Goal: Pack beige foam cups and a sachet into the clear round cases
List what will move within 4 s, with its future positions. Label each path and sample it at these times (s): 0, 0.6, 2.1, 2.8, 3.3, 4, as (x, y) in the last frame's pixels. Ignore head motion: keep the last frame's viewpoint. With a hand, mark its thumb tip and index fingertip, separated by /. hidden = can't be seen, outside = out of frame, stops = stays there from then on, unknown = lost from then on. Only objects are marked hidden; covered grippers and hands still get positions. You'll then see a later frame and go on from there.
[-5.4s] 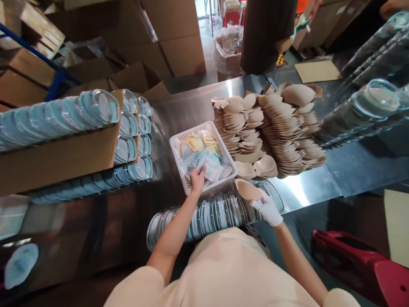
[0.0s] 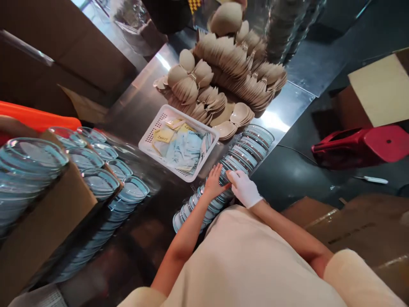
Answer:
beige foam cup pair: (233, 120) (233, 120) (228, 165) hidden hidden hidden
left hand: (229, 183)/(222, 165) (229, 177)/(221, 161) (209, 158)/(203, 148) (219, 194)/(210, 173) (200, 148)/(197, 139) (202, 149)/(199, 152)
right hand: (234, 183)/(230, 173) (231, 156)/(226, 151) (228, 156)/(229, 146) (216, 185)/(212, 175) (229, 139)/(225, 131) (225, 134)/(227, 135)

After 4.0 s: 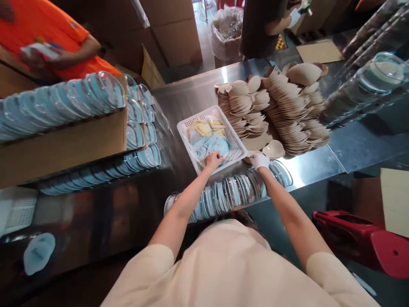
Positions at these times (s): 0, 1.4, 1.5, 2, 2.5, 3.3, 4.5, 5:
beige foam cup pair: (265, 152) (245, 189) (241, 200) (226, 230) (226, 228) hidden hidden hidden
clear round case: hidden hidden hidden (228, 229) (228, 224) (217, 198) hidden hidden
beige foam cup pair: hidden (262, 155) (262, 155) (262, 155) (262, 155) (262, 155) (267, 151) (248, 188)
left hand: (225, 159)/(221, 160) (250, 176)/(250, 174) (244, 176)/(245, 183) (211, 214)/(212, 208) (210, 210)/(213, 209) (209, 210)/(210, 210) (223, 153)/(220, 150) (212, 146)/(213, 146)
right hand: (249, 158)/(250, 160) (252, 183)/(251, 180) (244, 188)/(244, 189) (232, 231)/(231, 214) (230, 227)/(238, 211) unknown

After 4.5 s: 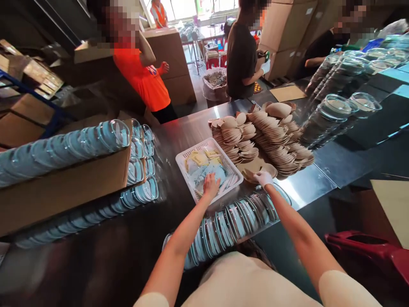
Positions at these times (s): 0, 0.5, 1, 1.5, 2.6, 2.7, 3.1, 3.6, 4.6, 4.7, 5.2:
beige foam cup pair: (259, 174) (247, 215) (250, 225) (229, 230) hidden hidden hidden hidden hidden hidden hidden
pale blue sachet: hidden (201, 177) (244, 207) hidden hidden hidden hidden hidden hidden hidden hidden
beige foam cup pair: hidden (257, 178) (257, 178) (257, 178) (257, 178) (257, 178) (257, 178) (259, 178) (240, 225) (233, 240) (193, 254)
clear round case: hidden hidden hidden hidden hidden hidden hidden hidden (229, 225) (224, 244) (183, 254)
left hand: (219, 181)/(216, 178) (208, 175)/(209, 174) (238, 203)/(239, 201) (221, 217)/(227, 210) (189, 256)/(198, 221) (191, 255)/(196, 218) (191, 257)/(198, 223) (220, 175)/(213, 172) (225, 227)/(220, 213) (220, 239)/(221, 225) (176, 261)/(185, 233)
right hand: (255, 172)/(256, 177) (257, 230)/(251, 229) (261, 233)/(256, 227) (238, 223)/(239, 214) (192, 245)/(191, 230) (193, 242)/(193, 226) (205, 238)/(201, 224) (243, 187)/(245, 185) (242, 226)/(242, 217) (232, 235)/(232, 227) (188, 255)/(192, 238)

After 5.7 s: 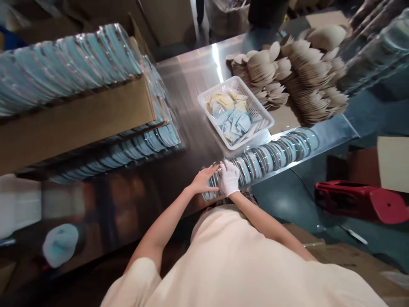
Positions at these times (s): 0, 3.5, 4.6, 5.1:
stack of beige foam cups: hidden (292, 121) (281, 124) (282, 126)
stack of beige foam cups: hidden hidden (320, 74) (332, 65)
left hand: (218, 190)/(219, 167) (289, 123)/(283, 118) (283, 132)/(284, 123) (285, 133)/(286, 128)
right hand: (221, 177)/(220, 166) (285, 121)/(280, 116) (324, 81)/(319, 72) (343, 67)/(341, 64)

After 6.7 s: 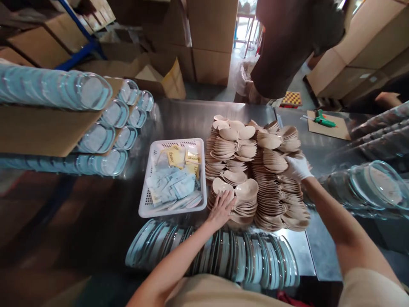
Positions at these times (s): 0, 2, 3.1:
left hand: (232, 217)/(235, 198) (173, 224)/(179, 233) outside

